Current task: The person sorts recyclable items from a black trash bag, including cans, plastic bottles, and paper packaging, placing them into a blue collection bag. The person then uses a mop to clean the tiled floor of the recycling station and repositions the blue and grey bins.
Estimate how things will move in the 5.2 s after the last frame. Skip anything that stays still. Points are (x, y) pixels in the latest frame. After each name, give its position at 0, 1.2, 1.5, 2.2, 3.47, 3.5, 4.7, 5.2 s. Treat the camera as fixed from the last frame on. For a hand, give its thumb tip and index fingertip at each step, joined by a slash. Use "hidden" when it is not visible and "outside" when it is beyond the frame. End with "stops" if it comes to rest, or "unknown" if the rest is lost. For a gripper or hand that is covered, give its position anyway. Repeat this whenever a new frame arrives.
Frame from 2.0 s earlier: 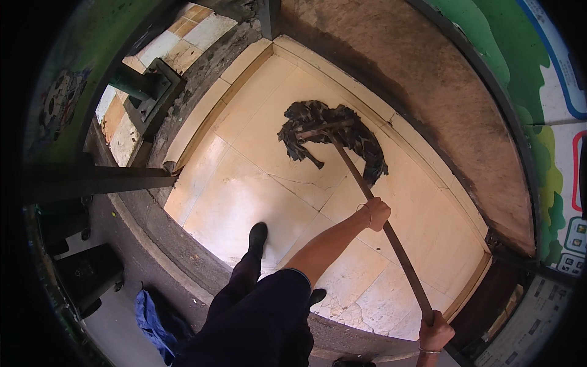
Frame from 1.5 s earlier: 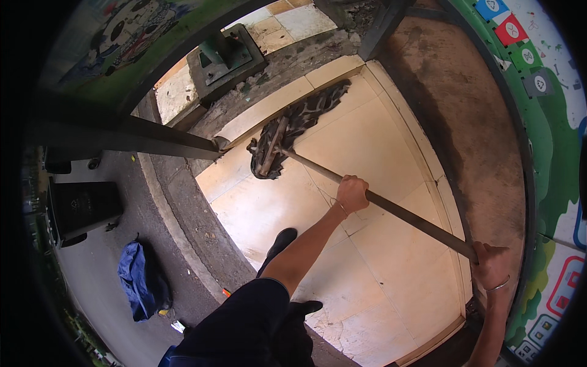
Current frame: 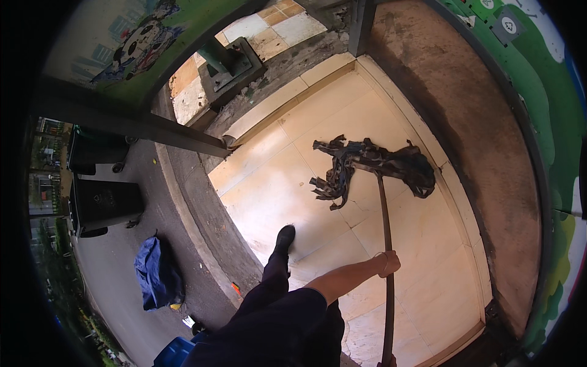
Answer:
wooden-handled rag mop: (385, 213) (288, 254) (397, 269) (406, 307) (373, 359) (377, 363) (276, 346) outside
left hand: (382, 271)/(383, 269) (283, 244)/(273, 244) (394, 301)/(394, 301) (383, 346)/(384, 346) outside outside (278, 339)/(280, 336) outside
right hand: (384, 359)/(394, 350) (348, 292)/(345, 279) outside/(435, 364) outside outside outside outside outside

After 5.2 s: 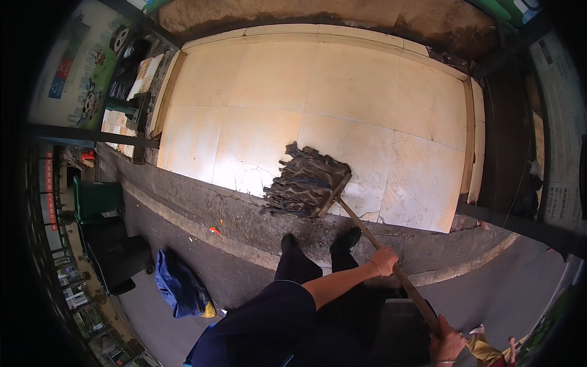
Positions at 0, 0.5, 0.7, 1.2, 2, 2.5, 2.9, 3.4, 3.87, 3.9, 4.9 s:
wooden-handled rag mop: (361, 227) (366, 234) (328, 223) (248, 195) (434, 77) (465, 177) (428, 238) (462, 153) (434, 84) (428, 82) (453, 139)
left hand: (389, 267)/(389, 264) (379, 294)/(380, 291) (347, 268)/(348, 265) (272, 205)/(264, 203) (450, 127)/(444, 120) (434, 219)/(435, 219) (377, 277)/(378, 278) (442, 196)/(443, 197) (448, 126)/(450, 126) (443, 125)/(445, 124) (440, 192)/(439, 185)
right hand: (430, 332)/(438, 317) (394, 364)/(406, 353) (384, 335)/(391, 323) (309, 225)/(305, 217) (503, 140)/(504, 128) (434, 271)/(443, 270) (369, 324)/(373, 326) (450, 247)/(460, 240) (500, 167)/(498, 148) (498, 164)/(494, 144) (463, 246)/(475, 231)

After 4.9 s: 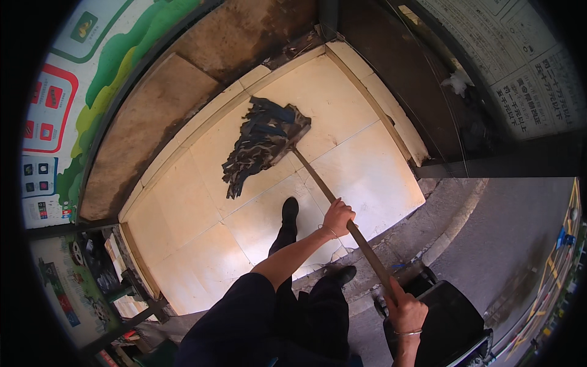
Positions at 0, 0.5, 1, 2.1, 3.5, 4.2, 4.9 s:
wooden-handled rag mop: (317, 179) (383, 266) (277, 259) (279, 296) outside outside outside
left hand: (354, 226)/(347, 222) (390, 313)/(393, 310) (320, 300)/(322, 298) (325, 294)/(314, 295) outside outside outside
right hand: (386, 299)/(393, 278) outside outside/(333, 365) (369, 349)/(361, 340) outside outside outside

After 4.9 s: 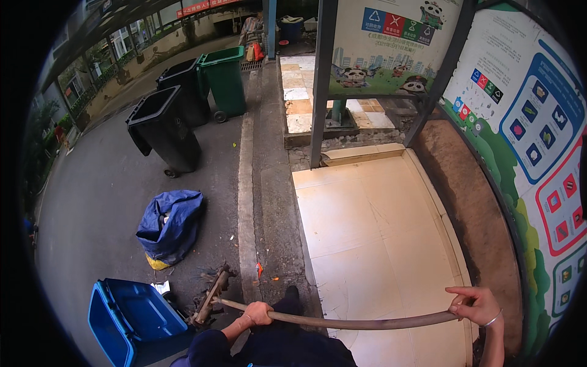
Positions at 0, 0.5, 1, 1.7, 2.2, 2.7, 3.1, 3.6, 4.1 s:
wooden-handled rag mop: (284, 317) (260, 204) (287, 96) (239, 59) (299, 31) (355, 35) (378, 34) (394, 62) (396, 75)
left hand: (270, 318)/(272, 315) (250, 241)/(250, 238) (246, 162)/(243, 164) (256, 62)/(249, 66) (304, 38)/(297, 41) (348, 42)/(344, 44) (375, 41)/(370, 41) (389, 65)/(386, 66) (400, 74)/(401, 74)
right hand: (451, 311)/(450, 292) (397, 113)/(388, 105) (333, 20)/(332, 17) (329, 42)/(339, 26) (328, 47)/(344, 48) (335, 56)/(346, 62) (341, 61)/(350, 68) (342, 66)/(350, 73) (341, 70)/(347, 77)

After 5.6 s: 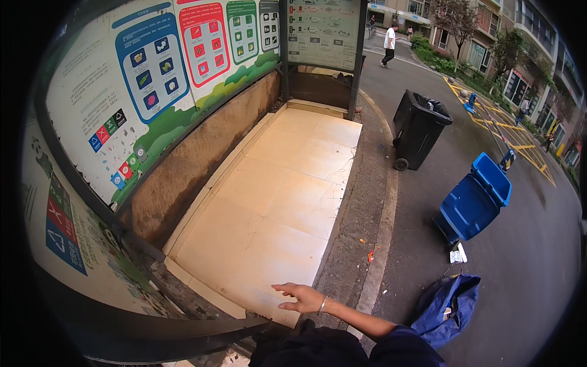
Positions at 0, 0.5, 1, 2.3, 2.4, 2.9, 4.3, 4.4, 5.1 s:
blue wheelie bin: (473, 200) (473, 200) (473, 200) (473, 200) (473, 200) (473, 200) (455, 182) (453, 182) (451, 193)
left hand: (252, 350)/(254, 348) (259, 316)/(262, 316) (288, 270)/(291, 272) (409, 205)/(410, 207) (431, 195)/(431, 197) (486, 196)/(478, 202) (458, 161)/(452, 162) (457, 161)/(449, 161) (460, 187)/(455, 189)

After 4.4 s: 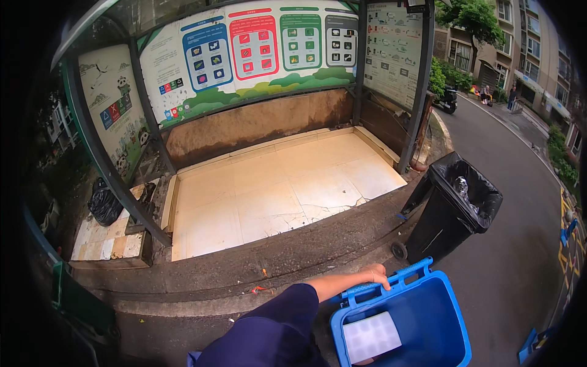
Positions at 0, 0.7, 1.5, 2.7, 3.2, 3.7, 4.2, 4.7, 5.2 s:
blue wheelie bin: (400, 321) (386, 331) (373, 299) (313, 233) (244, 176) (222, 157) (224, 151) (230, 161) (166, 147)
left hand: (386, 289)/(383, 279) (336, 322)/(333, 318) (335, 259)/(332, 251) (264, 227)/(261, 223) (207, 183)/(203, 181) (194, 161)/(187, 165) (200, 156)/(195, 161) (192, 163)/(187, 167) (218, 346)/(223, 349)
right hand: outside outside (419, 323)/(441, 323) (375, 234)/(379, 232) (288, 159)/(290, 158) (253, 142)/(257, 142) (258, 137)/(260, 136) (257, 136)/(270, 132) (164, 183)/(162, 180)

